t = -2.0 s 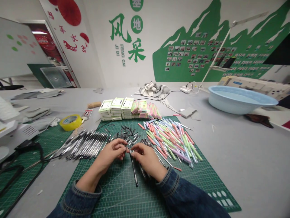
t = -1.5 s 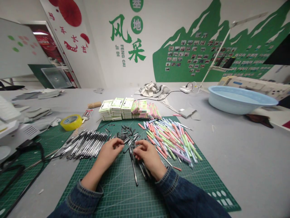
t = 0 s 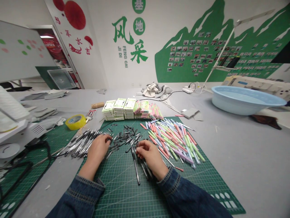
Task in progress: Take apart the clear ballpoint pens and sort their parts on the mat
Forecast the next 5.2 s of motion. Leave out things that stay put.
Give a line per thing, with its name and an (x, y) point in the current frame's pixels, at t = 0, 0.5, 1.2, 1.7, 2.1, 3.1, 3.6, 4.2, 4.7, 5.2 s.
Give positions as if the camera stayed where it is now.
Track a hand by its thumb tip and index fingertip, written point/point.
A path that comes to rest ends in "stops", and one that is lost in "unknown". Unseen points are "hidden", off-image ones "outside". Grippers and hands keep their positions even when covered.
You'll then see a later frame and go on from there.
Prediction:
clear ballpoint pen: hidden hidden (133, 158) (132, 159) (133, 162) (153, 153) hidden hidden hidden hidden
clear ballpoint pen: hidden hidden hidden hidden hidden hidden (138, 148) (139, 153) (138, 155) (138, 160)
left hand: (109, 140)/(111, 139) (111, 144)/(108, 146) (138, 154)/(136, 155) (138, 152)/(137, 153) (139, 153)/(139, 157) (107, 143)/(106, 146) (132, 147)/(131, 149) (109, 146)/(108, 148) (111, 145)/(109, 146) (124, 139)/(124, 136)
right hand: (137, 149)/(138, 147) (137, 149)/(138, 147) (147, 138)/(148, 136) (144, 140)/(142, 139) (142, 141)/(141, 140) (152, 142)/(150, 139) (140, 143)/(138, 141) (139, 142)/(141, 146) (137, 144)/(139, 148) (131, 152)/(129, 157)

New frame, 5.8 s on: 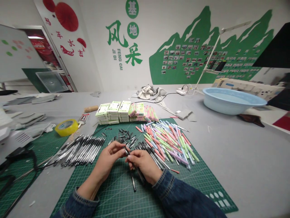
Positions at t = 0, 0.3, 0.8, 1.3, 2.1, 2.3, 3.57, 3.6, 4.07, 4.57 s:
clear ballpoint pen: (134, 163) (133, 162) (149, 154) hidden hidden hidden hidden hidden hidden hidden
clear ballpoint pen: hidden hidden hidden (99, 148) (133, 159) (135, 161) (132, 163) (132, 163) (133, 163) (138, 163)
left hand: (125, 150)/(125, 147) (125, 149)/(126, 143) (99, 147)/(99, 146) (100, 149)/(99, 151) (124, 150)/(123, 152) (103, 143)/(104, 144) (121, 142)/(120, 140) (121, 143)/(121, 140) (126, 147)/(125, 143) (115, 141)/(115, 136)
right hand: (127, 156)/(126, 162) (126, 157)/(127, 161) (149, 145)/(148, 142) (150, 146)/(149, 144) (133, 149)/(135, 152) (133, 149)/(135, 152) (125, 159)/(125, 159) (126, 158)/(126, 159) (128, 156)/(128, 159) (134, 152)/(135, 153)

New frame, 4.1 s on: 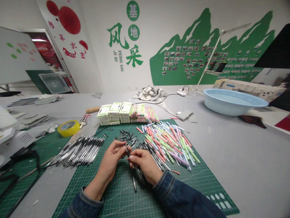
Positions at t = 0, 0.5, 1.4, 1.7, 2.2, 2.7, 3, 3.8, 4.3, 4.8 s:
clear ballpoint pen: hidden hidden hidden (130, 163) (136, 168) (133, 165) (132, 163) (136, 162) (151, 156) hidden
left hand: (126, 147)/(126, 144) (115, 142)/(116, 137) unknown
right hand: (129, 156)/(129, 159) (135, 153)/(135, 154) (134, 151)/(133, 148) (133, 150)/(134, 154) (131, 152)/(130, 156) (127, 158)/(122, 159) (126, 160)/(122, 162) (132, 155)/(131, 158) (153, 147)/(152, 145) (142, 148)/(140, 149)

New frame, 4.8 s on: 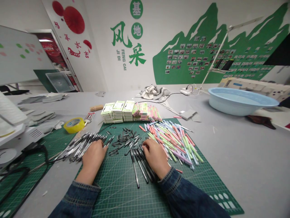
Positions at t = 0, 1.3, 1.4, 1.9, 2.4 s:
clear ballpoint pen: (108, 144) (137, 157) (136, 158) (136, 161) (137, 163)
small black pen cap: hidden hidden hidden (115, 150) (121, 141)
left hand: (107, 145)/(103, 147) (123, 148)/(124, 149) (117, 147)/(117, 147) (113, 150)/(114, 150) (121, 140)/(121, 137)
right hand: (145, 146)/(143, 147) (138, 146)/(139, 148) (138, 147)/(139, 148) (136, 150)/(137, 151) (131, 157)/(131, 155)

